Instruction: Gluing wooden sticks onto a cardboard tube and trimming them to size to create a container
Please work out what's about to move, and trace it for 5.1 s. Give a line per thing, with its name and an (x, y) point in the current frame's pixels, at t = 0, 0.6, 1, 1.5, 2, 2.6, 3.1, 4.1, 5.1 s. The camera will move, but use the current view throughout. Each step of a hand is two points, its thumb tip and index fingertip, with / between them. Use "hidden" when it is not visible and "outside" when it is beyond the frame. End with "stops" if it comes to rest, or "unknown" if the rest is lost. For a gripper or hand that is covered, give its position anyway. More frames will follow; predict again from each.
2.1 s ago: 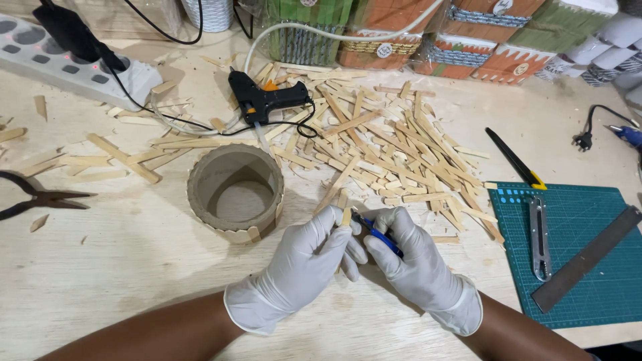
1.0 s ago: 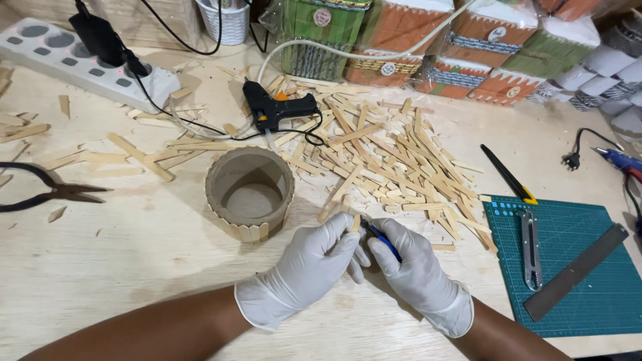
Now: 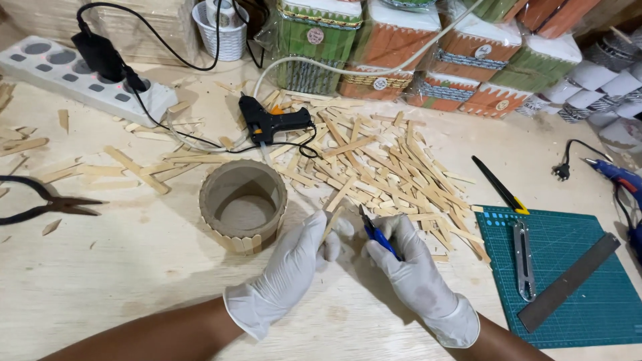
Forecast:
wooden craft stick: (330, 227) (340, 233) (336, 231) (339, 239) (338, 240) (340, 241) (342, 243) (344, 244) (339, 239)
blue-handled flush cutters: (376, 236) (370, 243) (378, 233) (371, 252) (370, 255) (368, 255) (370, 255) (371, 256) (366, 246)
left hand: (321, 213)/(349, 234) (341, 238)/(345, 247) (339, 236)/(339, 240) (341, 246)/(344, 242) (340, 246)/(343, 242) (343, 247)/(345, 246) (344, 249)/(350, 244) (345, 253)/(350, 248) (343, 244)/(345, 245)
right hand: (370, 243)/(383, 243) (365, 252)/(376, 254) (376, 248)/(381, 253) (364, 262)/(359, 263) (361, 267)/(363, 249) (361, 261)/(358, 261) (362, 261)/(363, 261) (358, 258)/(368, 262) (369, 252)/(374, 256)

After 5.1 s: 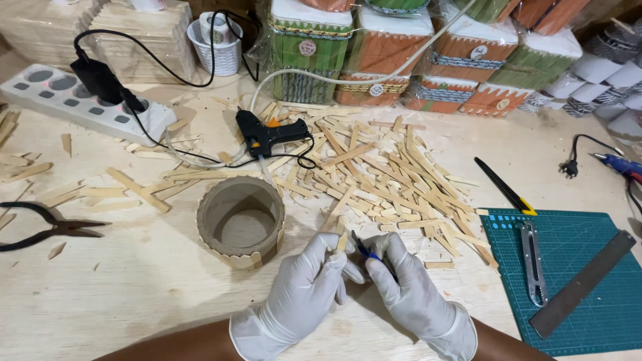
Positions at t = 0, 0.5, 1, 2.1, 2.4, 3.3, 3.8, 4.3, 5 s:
wooden craft stick: (340, 250) (339, 251) (337, 250) (341, 257) (342, 257) (347, 251) (335, 246) (347, 254) (354, 280)
left hand: (343, 255)/(346, 256) (342, 257)/(349, 256) (341, 255)/(346, 258) (346, 264)/(350, 265) (347, 264)/(354, 262) (348, 257)/(352, 259) (338, 242)/(342, 233) (344, 249)/(349, 236) (262, 276)/(304, 225)
right hand: (371, 262)/(377, 265) (368, 268)/(365, 252) (369, 267)/(372, 269) (372, 276)/(371, 265) (369, 274)/(371, 259) (363, 262)/(369, 270) (365, 252)/(377, 228) (341, 281)/(358, 257) (371, 317)/(382, 322)

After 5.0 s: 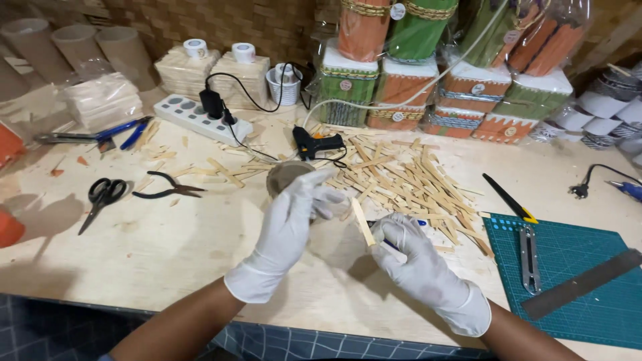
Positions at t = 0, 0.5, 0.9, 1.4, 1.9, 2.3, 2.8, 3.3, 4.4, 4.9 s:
wooden craft stick: (363, 223) (309, 232) (235, 197) (214, 180) (235, 150) (233, 145) (250, 136) (243, 146) (245, 152) (245, 152)
black hot glue gun: (314, 143) (314, 143) (314, 143) (314, 143) (309, 142) (309, 141) (311, 100) (295, 120) (286, 141) (286, 141)
left hand: (308, 184)/(332, 172) (307, 233)/(303, 230) (228, 191)/(225, 188) (207, 175)/(195, 164) (231, 150)/(222, 148) (232, 150)/(227, 143) (238, 153)/(241, 154) (224, 150)/(225, 145) (235, 150)/(234, 150) (235, 151)/(235, 152)
right hand: (373, 248)/(380, 252) (326, 255)/(332, 255) (356, 181)/(361, 174) (313, 148)/(317, 143) (325, 152)/(324, 125) (323, 151)/(319, 127) (318, 116)/(314, 95) (284, 130)/(292, 136) (283, 151)/(287, 149) (285, 150)/(290, 153)

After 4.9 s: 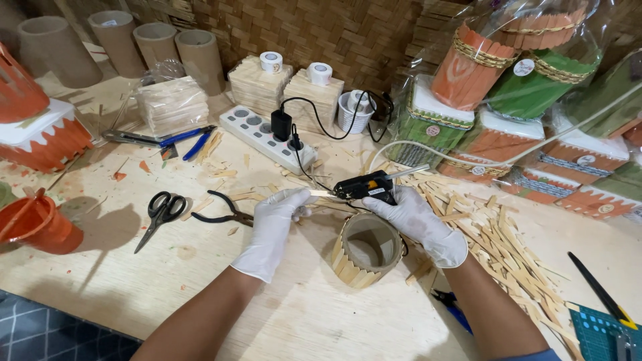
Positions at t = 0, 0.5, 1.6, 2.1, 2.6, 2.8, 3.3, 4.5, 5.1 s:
wooden craft stick: (321, 194) (320, 194) (305, 175) (307, 178) (367, 244) (404, 271) (434, 323) (439, 360) (413, 351)
black hot glue gun: (366, 188) (366, 191) (377, 178) (371, 182) stops
cardboard tube clad in sticks: (367, 250) (367, 250) (367, 250) (367, 250) (367, 250) (367, 250) (367, 250) (420, 334) (412, 331)
left hand: (312, 192)/(308, 190) (312, 192)/(310, 191) (288, 177)/(287, 177) (290, 178)/(289, 176) (346, 221)/(345, 214) (390, 245)/(391, 240) (442, 293)/(440, 288) outside/(405, 346) outside/(407, 341)
right hand: (364, 198)/(367, 200) (359, 201)/(367, 196) (387, 189)/(386, 171) (394, 171)/(386, 162) (398, 251)/(386, 253) (425, 291)/(418, 271) (443, 357)/(432, 346) outside outside

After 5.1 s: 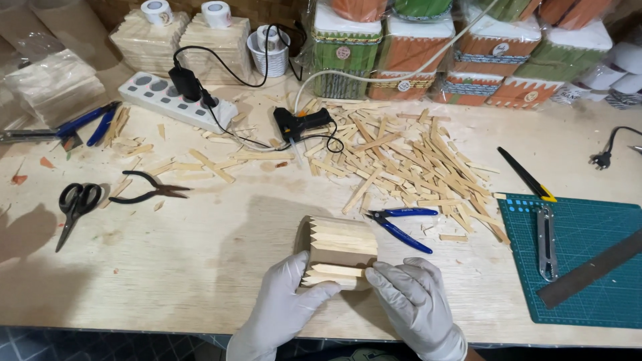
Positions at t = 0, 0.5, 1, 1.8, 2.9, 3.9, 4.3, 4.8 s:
wooden craft stick: (339, 270) (336, 272) (340, 275) (333, 274) stops
left hand: (338, 286)/(335, 263) (332, 281)/(339, 261) (330, 282)/(342, 261) (321, 273)/(336, 257) (316, 271)/(328, 256) (315, 274)/(322, 262) (314, 275)/(318, 273) (314, 274)/(324, 263)
right hand: (379, 276)/(370, 269) (375, 280)/(369, 272) (375, 279)/(369, 272) (359, 276)/(367, 264) (360, 285)/(365, 276) (366, 326)/(366, 281) (367, 321)/(364, 282) (371, 313)/(379, 276)

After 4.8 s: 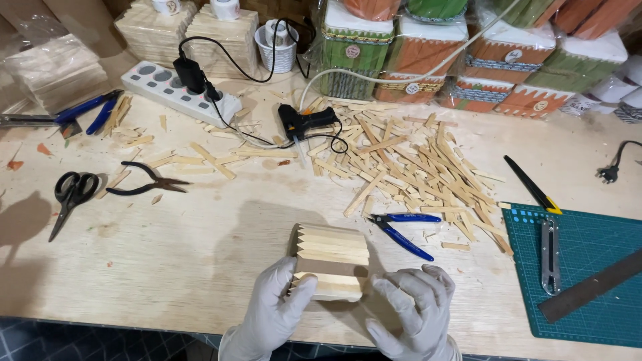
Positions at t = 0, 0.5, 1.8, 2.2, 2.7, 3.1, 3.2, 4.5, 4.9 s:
cardboard tube clad in sticks: (330, 262) (327, 262) (330, 265) (327, 263) (288, 209) (280, 189) stops
left hand: (312, 276)/(323, 264) (317, 286)/(327, 262) (318, 287)/(331, 268) (320, 282)/(329, 263) (288, 229)/(271, 224) (276, 210)/(278, 199) (282, 223)/(294, 179) (249, 263)/(215, 234) (378, 286)/(386, 249)
right hand: (368, 318)/(379, 280) (358, 312)/(369, 273) (346, 326)/(350, 282) (359, 330)/(374, 291) (398, 336)/(408, 313) (403, 332)/(403, 308) (403, 332)/(403, 308) (406, 317)/(406, 320) (471, 197)/(482, 186)

